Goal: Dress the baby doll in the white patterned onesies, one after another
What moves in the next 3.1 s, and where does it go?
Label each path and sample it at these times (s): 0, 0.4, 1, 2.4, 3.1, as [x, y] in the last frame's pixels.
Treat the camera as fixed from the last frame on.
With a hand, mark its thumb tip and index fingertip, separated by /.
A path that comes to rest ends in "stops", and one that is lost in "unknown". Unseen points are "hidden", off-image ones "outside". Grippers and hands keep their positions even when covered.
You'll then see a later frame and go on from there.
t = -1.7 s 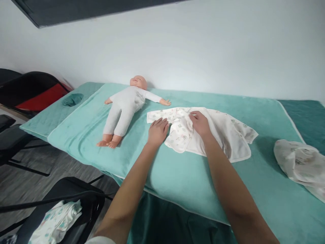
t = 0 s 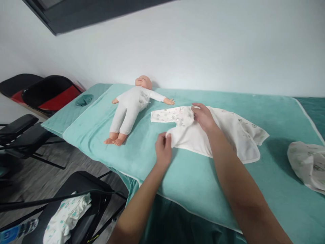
white patterned baby onesie: [212, 131] [212, 132] [205, 131] [206, 133] [185, 128]
left hand: [169, 135]/[169, 136] [166, 137]/[165, 132] [182, 144]/[185, 142] [179, 145]/[184, 144] [118, 110]/[124, 110]
right hand: [191, 110]/[191, 105] [184, 115]/[182, 111] [185, 144]/[183, 134] [247, 143]/[246, 133] [149, 89]/[158, 87]

